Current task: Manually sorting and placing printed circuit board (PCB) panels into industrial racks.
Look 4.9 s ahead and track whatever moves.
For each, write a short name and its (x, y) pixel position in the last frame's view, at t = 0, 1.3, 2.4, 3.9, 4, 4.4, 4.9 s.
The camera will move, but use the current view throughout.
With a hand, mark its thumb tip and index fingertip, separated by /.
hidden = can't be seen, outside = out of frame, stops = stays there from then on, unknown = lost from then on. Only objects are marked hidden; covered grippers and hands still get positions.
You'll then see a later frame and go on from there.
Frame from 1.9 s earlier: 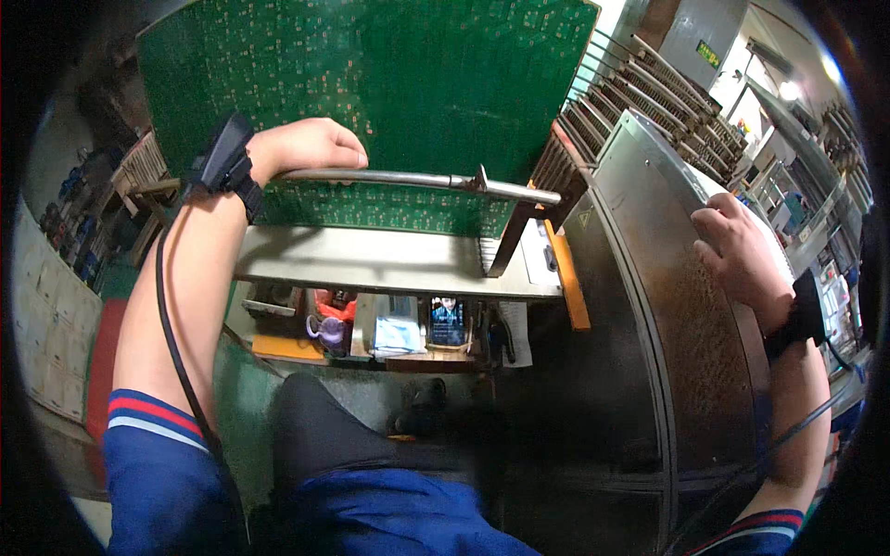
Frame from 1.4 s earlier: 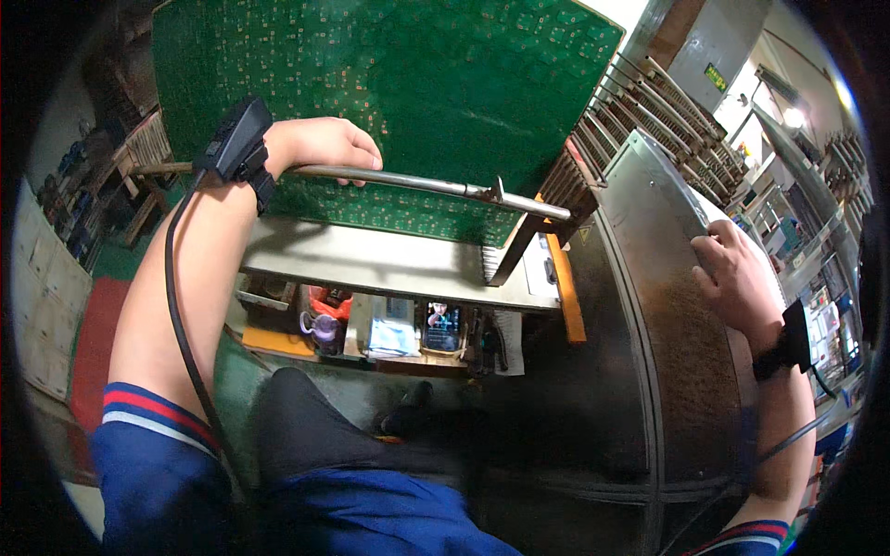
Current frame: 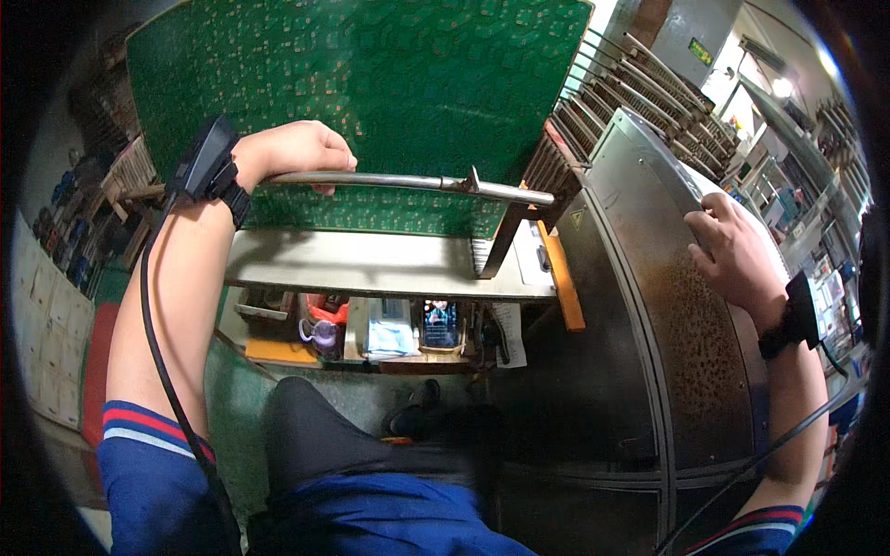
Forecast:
left hand: (350, 164)/(344, 177) (345, 175)/(343, 177) (341, 162)/(336, 178) (133, 15)/(130, 4) (125, 45)/(122, 37) (150, 101)/(143, 102) (143, 120)/(142, 118)
right hand: (699, 247)/(699, 223) (817, 311)/(832, 283) unknown

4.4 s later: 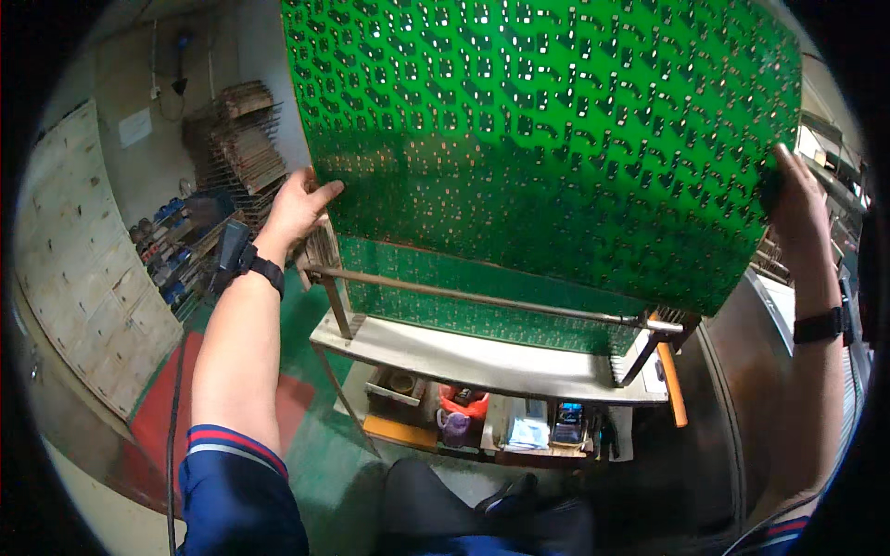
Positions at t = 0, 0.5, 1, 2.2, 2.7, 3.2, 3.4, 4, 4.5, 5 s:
green PCB panel: (535, 125) (519, 130) (524, 152) (520, 165) (495, 218) (519, 220) stops
left hand: (340, 184)/(326, 180) (326, 198)/(321, 195) (333, 202)/(325, 193) (352, 193)/(332, 194) (347, 193)/(325, 187) (321, 182)/(313, 164) (446, 231)/(454, 204) (555, 296)/(545, 306) (550, 291)/(539, 300) (549, 294)/(540, 300)
right hand: (782, 150)/(769, 144) (708, 121)/(700, 120) (743, 169)/(741, 163) (742, 144)/(734, 140) (756, 151)/(747, 143) (854, 361)/(859, 349) unknown

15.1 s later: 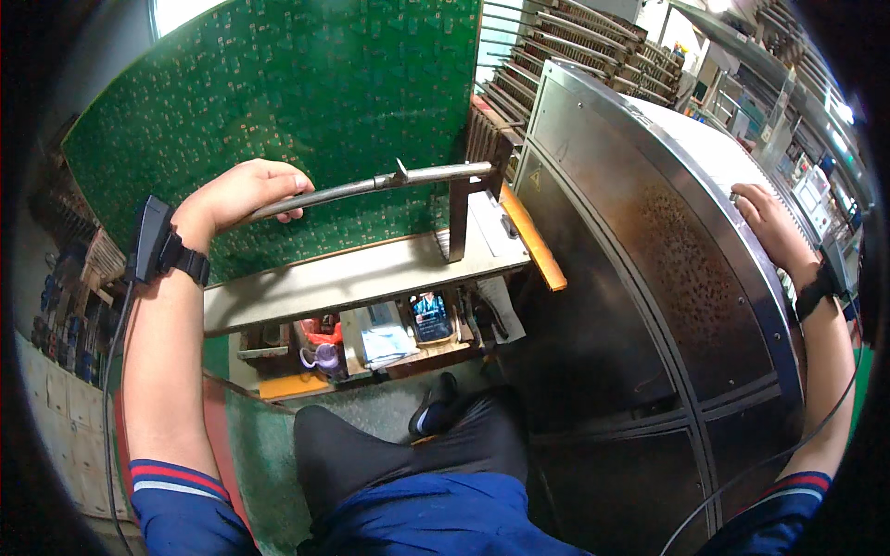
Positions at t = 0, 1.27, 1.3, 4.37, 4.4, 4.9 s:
left hand: (302, 179)/(309, 197) (313, 181)/(314, 200) (318, 179)/(317, 198) (80, 198)/(77, 184) (84, 198)/(80, 183) (89, 205)/(89, 191)
right hand: (744, 202)/(740, 192) (802, 238)/(801, 224) (820, 244)/(819, 229) outside outside outside

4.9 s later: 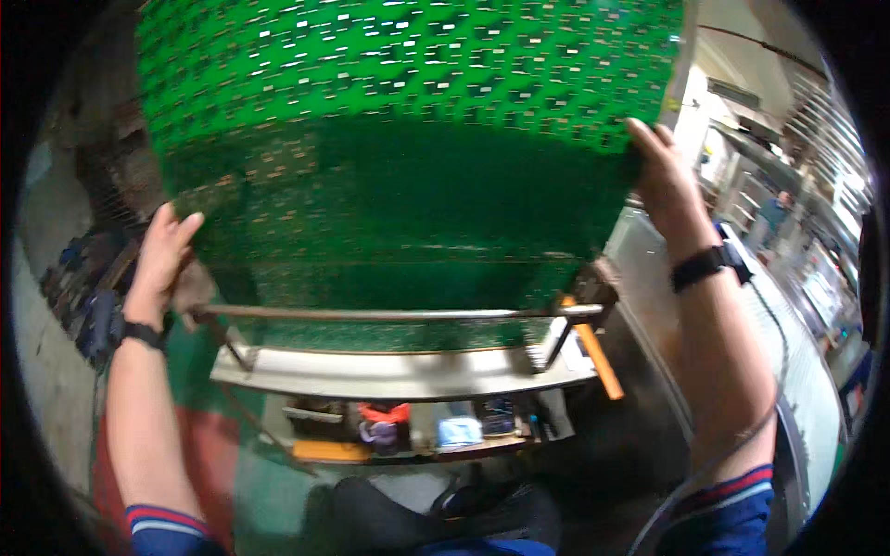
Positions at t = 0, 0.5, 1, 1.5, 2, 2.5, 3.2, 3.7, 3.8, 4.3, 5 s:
green PCB panel: (403, 111) (407, 123) (399, 147) (393, 147) (397, 228) (410, 215) stops
left hand: (192, 215)/(191, 197) (197, 215)/(193, 204) (196, 213)/(191, 211) (191, 210)/(187, 223) (198, 209)/(191, 214) (312, 245)/(310, 237) (531, 312)/(521, 307) (524, 316)/(507, 312) (527, 315)/(508, 310) (545, 325)/(512, 316) (537, 315)/(518, 308)
right hand: (633, 120)/(623, 122) (628, 133)/(619, 129) (639, 155)/(632, 158) (622, 153)/(623, 160) (639, 192)/(640, 189) (540, 301)/(547, 305) (546, 304)/(554, 299) (549, 295)/(555, 290) (553, 289)/(560, 282) (751, 309)/(757, 299) (739, 315)/(741, 317)

